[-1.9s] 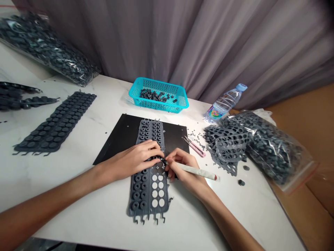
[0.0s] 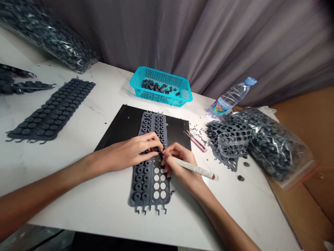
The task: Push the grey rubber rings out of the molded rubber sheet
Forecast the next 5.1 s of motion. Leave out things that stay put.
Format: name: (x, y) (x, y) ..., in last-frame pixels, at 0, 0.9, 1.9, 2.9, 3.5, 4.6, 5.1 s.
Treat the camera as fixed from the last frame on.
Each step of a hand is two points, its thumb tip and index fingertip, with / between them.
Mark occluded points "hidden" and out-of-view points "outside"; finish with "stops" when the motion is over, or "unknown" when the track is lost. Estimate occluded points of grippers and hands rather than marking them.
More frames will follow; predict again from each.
white pen-shaped craft knife: (189, 166) (188, 168) (190, 166) (193, 164) (191, 167) (199, 164) (200, 166)
grey rubber ring: (160, 154) (160, 155) (160, 155) (161, 154) (160, 154) (157, 143) (160, 148)
left hand: (158, 153)/(162, 154) (157, 152)/(161, 157) (158, 152)/(162, 153) (159, 152)/(160, 152) (158, 152)/(160, 153) (159, 138)/(161, 139) (161, 143)/(168, 148)
right hand: (164, 157)/(165, 156) (164, 158)/(165, 160) (165, 157)/(165, 157) (167, 154)/(168, 155) (163, 156)/(165, 157) (174, 147)/(175, 150) (175, 147)/(176, 151)

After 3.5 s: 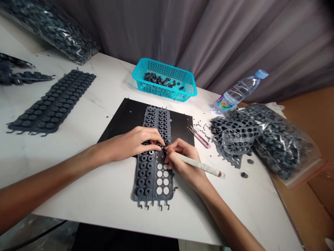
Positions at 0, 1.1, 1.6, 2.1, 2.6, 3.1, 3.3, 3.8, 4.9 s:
white pen-shaped craft knife: (195, 163) (203, 160) (204, 162) (204, 163) (203, 161) (199, 156) (199, 157) (199, 159) (204, 157)
grey rubber ring: (163, 149) (160, 137) (164, 142) (170, 102) (172, 82) hidden hidden hidden hidden
left hand: (161, 147)/(163, 148) (162, 132)/(164, 133) (165, 137)/(171, 143) (172, 102)/(174, 103) (171, 81)/(173, 84) (164, 143)/(170, 140) (165, 145)/(171, 144) stops
right hand: (166, 151)/(168, 152) (177, 142)/(178, 146) (179, 142)/(179, 147) (179, 142)/(178, 147) (180, 141)/(179, 147) (176, 147)/(177, 147) (175, 147)/(176, 149) (174, 147)/(175, 150) (177, 143)/(177, 145)

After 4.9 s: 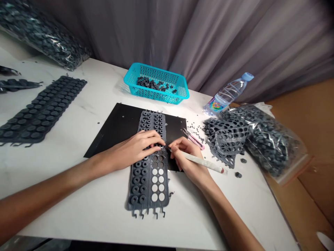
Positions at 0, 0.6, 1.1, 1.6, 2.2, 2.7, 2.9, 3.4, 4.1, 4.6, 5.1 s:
white pen-shaped craft knife: (197, 160) (193, 160) (193, 162) (185, 171) (200, 163) (198, 161) (197, 161) (196, 163) (196, 166) (190, 162) (189, 163)
grey rubber ring: (164, 147) (162, 147) (163, 147) (159, 132) (159, 136) (162, 141) (163, 142) (164, 141) (154, 76) hidden hidden
left hand: (161, 147)/(166, 146) (161, 146)/(164, 147) (162, 147)/(165, 147) (158, 133)/(161, 137) (158, 132)/(163, 132) (162, 140)/(169, 139) (162, 139)/(170, 140) (163, 141)/(171, 137) (159, 77)/(160, 73) (157, 149)/(161, 143) (156, 150)/(160, 150)
right hand: (171, 146)/(171, 148) (169, 149)/(169, 152) (168, 151)/(170, 153) (168, 154)/(169, 158) (173, 147)/(175, 149) (174, 144)/(176, 149) (174, 145)/(175, 149) (174, 145)/(175, 150) (178, 146)/(178, 152) (167, 149)/(169, 149) (165, 153)/(166, 153)

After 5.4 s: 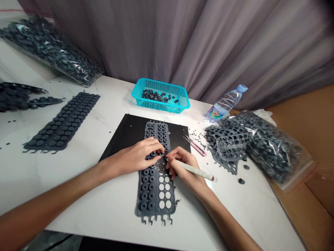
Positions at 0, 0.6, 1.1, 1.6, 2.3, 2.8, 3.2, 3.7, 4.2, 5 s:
grey rubber ring: (163, 155) (163, 156) (164, 157) (165, 155) (164, 157) (165, 158) (165, 158) (165, 158) (164, 157) (161, 140)
left hand: (162, 157)/(164, 157) (161, 156)/(164, 156) (157, 155)/(162, 158) (162, 154)/(166, 156) (163, 156)/(166, 156) (162, 156)/(164, 158) (163, 156)/(165, 158) (162, 156)/(166, 157) (162, 156)/(165, 158) (161, 143)/(163, 146)

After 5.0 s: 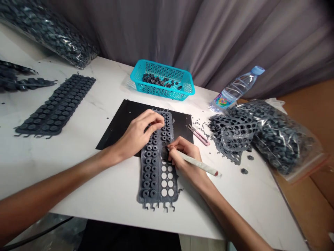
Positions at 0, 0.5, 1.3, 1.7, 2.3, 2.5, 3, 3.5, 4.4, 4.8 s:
white pen-shaped craft knife: (193, 161) (204, 155) (203, 154) (202, 153) (199, 158) (199, 155) (200, 155) (197, 153) (198, 154) (196, 159)
grey rubber ring: (161, 126) (165, 134) (167, 140) (167, 141) (155, 82) (160, 70) hidden hidden hidden hidden
left hand: (162, 129)/(164, 132) (164, 133)/(169, 132) (169, 138)/(174, 139) (167, 138)/(174, 139) (156, 79)/(158, 81) (162, 67)/(167, 68) (169, 139)/(172, 141) (167, 142)/(171, 144) (167, 142)/(171, 143) (168, 142)/(169, 147)
right hand: (170, 148)/(170, 151) (178, 138)/(178, 140) (180, 138)/(178, 140) (179, 138)/(178, 139) (181, 140)/(179, 142) (182, 138)/(180, 140) (179, 142)/(177, 144) (176, 145)/(176, 144) (175, 145)/(176, 146) (175, 147)/(175, 151)

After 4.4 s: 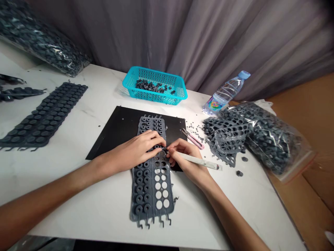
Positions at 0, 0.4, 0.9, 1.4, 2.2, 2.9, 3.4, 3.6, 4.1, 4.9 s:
white pen-shaped craft knife: (193, 159) (191, 165) (197, 160) (193, 161) (194, 162) (194, 163) (196, 159) (195, 159) (194, 161) (191, 166)

